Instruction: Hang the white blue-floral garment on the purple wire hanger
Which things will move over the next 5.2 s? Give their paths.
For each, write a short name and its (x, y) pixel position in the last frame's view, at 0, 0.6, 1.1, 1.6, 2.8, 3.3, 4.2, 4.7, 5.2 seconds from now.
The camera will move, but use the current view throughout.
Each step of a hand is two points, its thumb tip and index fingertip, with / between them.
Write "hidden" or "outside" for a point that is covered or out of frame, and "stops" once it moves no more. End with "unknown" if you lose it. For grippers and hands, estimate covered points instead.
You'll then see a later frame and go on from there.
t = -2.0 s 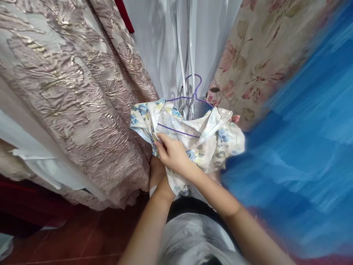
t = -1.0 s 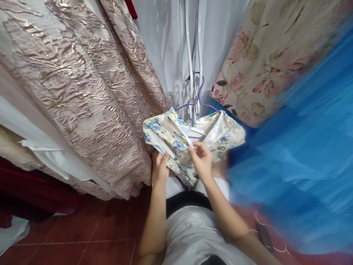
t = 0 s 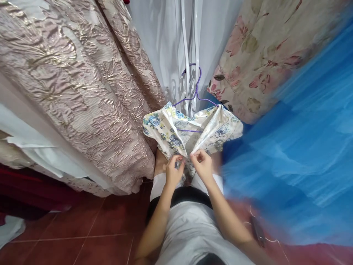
white blue-floral garment: (190, 137) (190, 135) (192, 138) (194, 133) (192, 141) (190, 135) (208, 138) (201, 162) (202, 171)
left hand: (183, 161)/(182, 160) (188, 161)/(189, 164) (188, 137)/(187, 141) (190, 96)/(189, 100) (197, 108)/(195, 107) (156, 88)/(143, 93) (194, 147)/(189, 148) (189, 151)/(188, 154) (198, 171)/(196, 172)
right hand: (191, 155)/(194, 159) (192, 160)/(191, 154) (189, 162)/(193, 169) (191, 163)/(195, 169) (197, 118)/(205, 122) (191, 138)/(197, 142) (193, 156)/(194, 147) (195, 159)/(192, 165) (206, 157)/(208, 162)

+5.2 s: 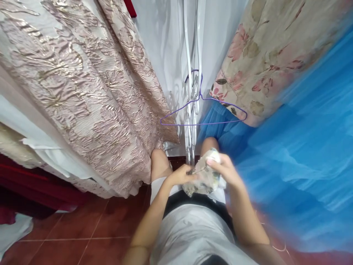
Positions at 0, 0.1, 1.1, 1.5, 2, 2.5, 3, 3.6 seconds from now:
white blue-floral garment: (203, 177) (207, 173) (187, 161) (184, 155) (181, 147) (178, 147) (178, 149) (176, 151)
left hand: (199, 177)/(197, 177) (195, 175)/(186, 176) (166, 158)/(166, 156) (143, 140)/(145, 142) (156, 109)/(160, 111) (151, 109)/(156, 111) (154, 111)/(158, 114) (173, 110)/(179, 110)
right hand: (206, 162)/(208, 167) (217, 159)/(220, 164) (208, 125)/(207, 128) (206, 133)/(209, 140) (203, 137)/(210, 144) (200, 143)/(206, 151) (202, 144)/(205, 152) (197, 148)/(193, 152)

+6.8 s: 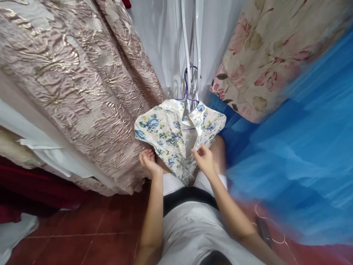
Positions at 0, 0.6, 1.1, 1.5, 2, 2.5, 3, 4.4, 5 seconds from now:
white blue-floral garment: (179, 138) (183, 134) (184, 133) (184, 132) (185, 131) (188, 137) (184, 141) (180, 132) (196, 157)
left hand: (144, 154)/(150, 151) (188, 160)/(189, 160) (189, 164)/(188, 168) (188, 167)/(186, 172) (190, 150)/(188, 155) (189, 106)/(187, 113) (184, 115)/(185, 114) (128, 112)/(125, 118) (180, 150)/(178, 150)
right hand: (192, 150)/(198, 155) (191, 156)/(197, 160) (192, 166)/(188, 160) (191, 171)/(187, 166) (188, 169)/(188, 170) (190, 168)/(191, 169) (184, 116)/(186, 123) (183, 148)/(189, 152) (178, 164)/(177, 161)

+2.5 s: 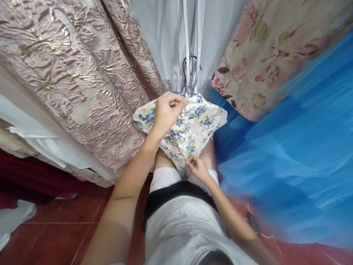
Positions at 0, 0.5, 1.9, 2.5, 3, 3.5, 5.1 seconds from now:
white blue-floral garment: (185, 131) (181, 135) (178, 126) (193, 151) (207, 164) (194, 143) (169, 148)
left hand: (187, 99)/(184, 106) (181, 108)/(183, 108) (124, 103)/(120, 109) (177, 144)/(175, 144) (191, 160)/(187, 164) (163, 140)/(161, 142) unknown
right hand: (186, 162)/(187, 163) (182, 109)/(184, 117) (180, 142)/(185, 146) (174, 157)/(174, 155) (216, 142)/(217, 149) (212, 106)/(212, 105) (155, 116)/(163, 126)

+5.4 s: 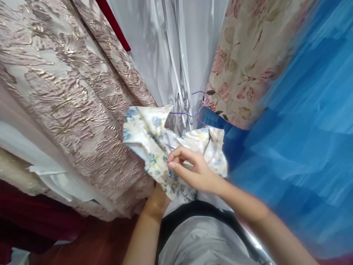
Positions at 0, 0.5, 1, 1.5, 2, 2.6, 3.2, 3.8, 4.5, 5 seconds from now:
white blue-floral garment: (174, 151) (177, 155) (183, 155) (186, 154) (189, 148) (187, 149) (187, 156) (187, 145) (204, 156) (199, 182)
right hand: (168, 164)/(169, 164) (174, 176)/(176, 180) (191, 166)/(191, 169) (186, 172)/(189, 175) (195, 171)/(196, 174) (193, 127)/(192, 128) (190, 124)/(190, 124) (190, 158)/(192, 160) (196, 177)/(197, 176) (194, 183)/(196, 189)

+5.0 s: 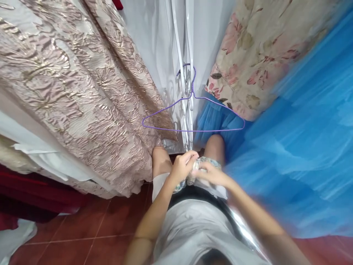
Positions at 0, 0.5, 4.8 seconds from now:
white blue-floral garment: (197, 169) (206, 169) (174, 140)
left hand: (197, 158)/(198, 159) (178, 164)/(172, 167) (159, 154)/(168, 144)
right hand: (193, 170)/(193, 176) (244, 146)/(246, 155) (187, 155)/(187, 148)

